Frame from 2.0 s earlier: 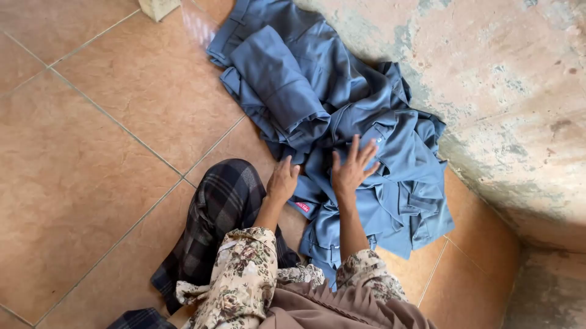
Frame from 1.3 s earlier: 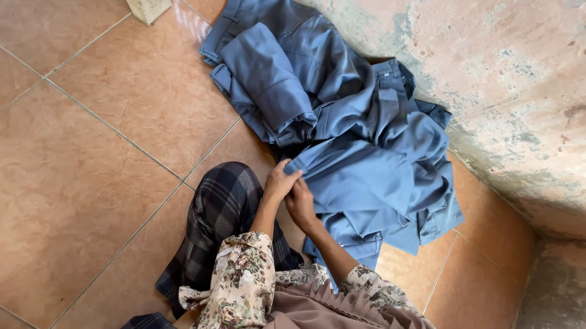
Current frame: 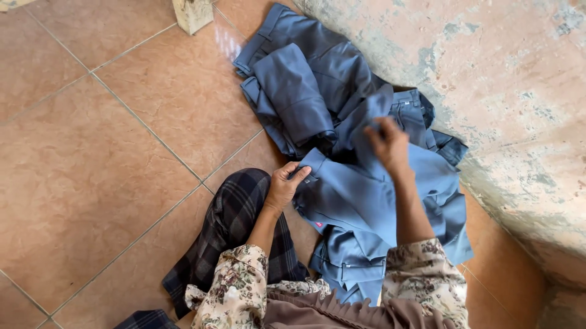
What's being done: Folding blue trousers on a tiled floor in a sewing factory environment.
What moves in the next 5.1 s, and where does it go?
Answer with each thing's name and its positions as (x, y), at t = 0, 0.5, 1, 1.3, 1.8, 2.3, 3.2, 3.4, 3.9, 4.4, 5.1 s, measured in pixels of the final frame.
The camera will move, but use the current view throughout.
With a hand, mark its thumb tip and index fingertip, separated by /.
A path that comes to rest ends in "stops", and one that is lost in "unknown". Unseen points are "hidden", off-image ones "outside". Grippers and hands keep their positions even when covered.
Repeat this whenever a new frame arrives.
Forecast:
blue trousers: (359, 192) (380, 193) (380, 190) (371, 190) (295, 180) (95, 172) (10, 299) outside outside outside outside
left hand: (312, 171)/(312, 170) (300, 166)/(299, 165) (288, 163)/(294, 156) (235, 151)/(233, 140) (119, 158)/(111, 149) outside (64, 291)/(106, 296) (23, 300)/(68, 283) outside outside (19, 320)/(36, 321)
right hand: (367, 130)/(371, 125) (307, 187)/(319, 175) (307, 181)/(315, 179) (324, 189)/(329, 186) (292, 172)/(295, 169) (178, 119)/(183, 115) (102, 275)/(111, 268) (89, 293)/(96, 285) (144, 260)/(149, 258) (134, 274)/(115, 280) (133, 222)/(138, 234)

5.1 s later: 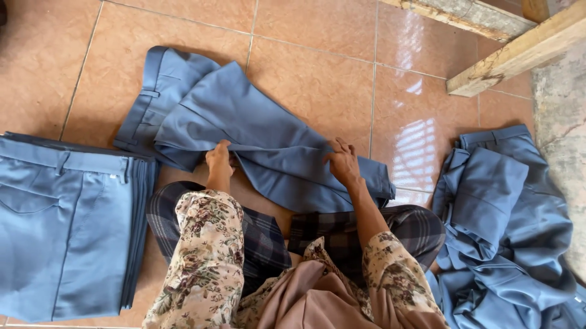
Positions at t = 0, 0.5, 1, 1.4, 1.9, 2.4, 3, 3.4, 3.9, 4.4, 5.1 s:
blue trousers: (247, 133) (250, 126) (249, 126) (236, 126) (236, 126) (243, 122) (239, 124) (239, 123) (245, 126) (250, 133) (245, 128)
left hand: (228, 142)/(221, 151) (220, 128)/(218, 138) (198, 111)/(197, 107) (150, 125)/(139, 139) (195, 139)/(192, 148) (207, 143)/(196, 155) (217, 156)/(216, 166) (211, 147)/(194, 153) (225, 151)/(221, 166) (307, 163)/(309, 146) (299, 150)/(301, 132)
right hand: (332, 156)/(326, 165) (316, 205)/(322, 205) (308, 193)/(310, 189) (320, 184)/(315, 184) (325, 170)/(339, 170) (362, 150)/(370, 143) (347, 172)/(349, 169) (348, 177)/(352, 175) (345, 175)/(351, 177) (314, 167)/(316, 148) (313, 151)/(314, 136)

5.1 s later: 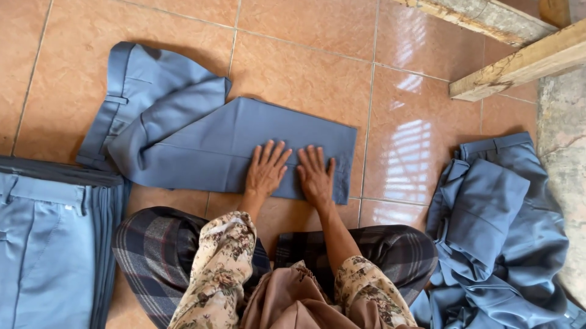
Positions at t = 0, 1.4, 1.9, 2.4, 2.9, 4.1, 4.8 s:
blue trousers: (224, 142) (223, 142) (223, 145) (237, 159) (279, 157) (251, 142) (250, 144)
left hand: (285, 166)/(287, 147) (270, 165)/(266, 146) (259, 172)/(248, 152) (278, 175)/(267, 159) (370, 212)/(369, 192) (281, 170)/(272, 148) (300, 181)/(298, 161)
right hand: (299, 169)/(301, 152) (326, 166)/(336, 153) (332, 174)/(346, 173) (372, 182)/(412, 168) (479, 215)/(502, 202) (326, 168)/(336, 153) (323, 177)/(335, 162)

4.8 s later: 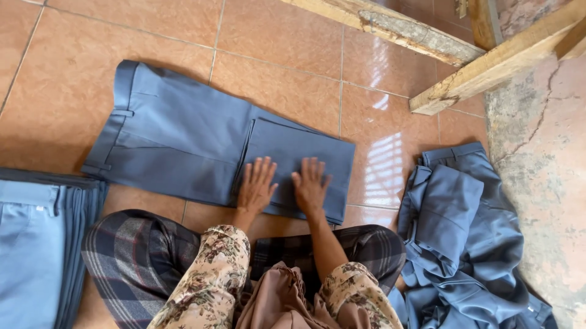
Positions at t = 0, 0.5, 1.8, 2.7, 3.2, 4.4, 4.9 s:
blue trousers: (224, 148) (221, 148) (268, 171) (265, 156) (262, 158) (264, 141) (272, 157)
left hand: (274, 181)/(271, 162) (254, 175)/(247, 156) (255, 151)/(268, 157) (222, 183)/(208, 175) (232, 179)/(215, 177) (249, 175)/(242, 187) (209, 193)/(187, 185)
right hand: (295, 176)/(306, 161) (334, 179)/(348, 172) (282, 163)/(285, 152) (282, 176)/(297, 157) (266, 215)/(276, 178) (291, 188)/(297, 182) (308, 199)/(321, 186)

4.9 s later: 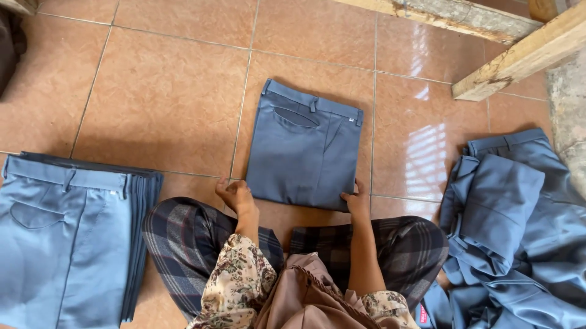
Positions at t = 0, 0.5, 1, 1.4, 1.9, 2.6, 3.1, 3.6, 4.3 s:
blue trousers: (304, 148) (305, 150) (304, 149) (296, 153) (292, 169) (83, 223) (110, 243) (97, 235) (97, 235)
left hand: (245, 182)/(226, 174) (297, 182)/(288, 165) (303, 195)/(303, 199) (295, 195)/(279, 204) (267, 213)/(255, 201) outside outside (51, 318)/(2, 325) (106, 233)/(73, 225)
right hand: (341, 190)/(355, 177) (317, 181)/(327, 167) (338, 190)/(358, 179) (323, 192)/(330, 194) (332, 160)/(343, 157) (108, 189)/(121, 162) (120, 237)/(129, 199) (88, 260)/(62, 230) (115, 225)/(106, 194)

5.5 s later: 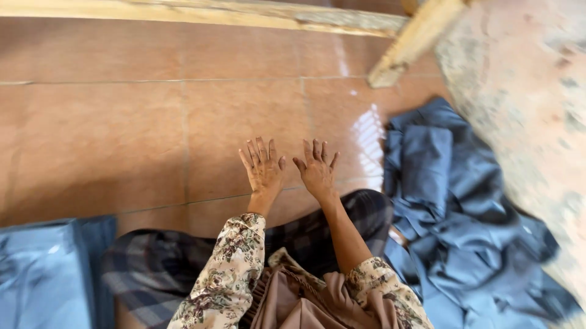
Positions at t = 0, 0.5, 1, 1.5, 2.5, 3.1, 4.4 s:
blue trousers: hidden (477, 260) (477, 260) (463, 272) (434, 278) (434, 264) (420, 260)
left hand: (284, 158)/(270, 141) (433, 208)/(438, 188) (409, 252)/(411, 236) (414, 244)/(411, 238) (436, 253)/(426, 246) (425, 240)/(425, 240) (424, 212)/(420, 218)
right hand: (294, 159)/(306, 140) (427, 211)/(445, 198) (467, 269)/(485, 269) (476, 281)/(491, 276) (400, 301)/(398, 294) (472, 252)/(474, 246) (431, 223)/(435, 224)

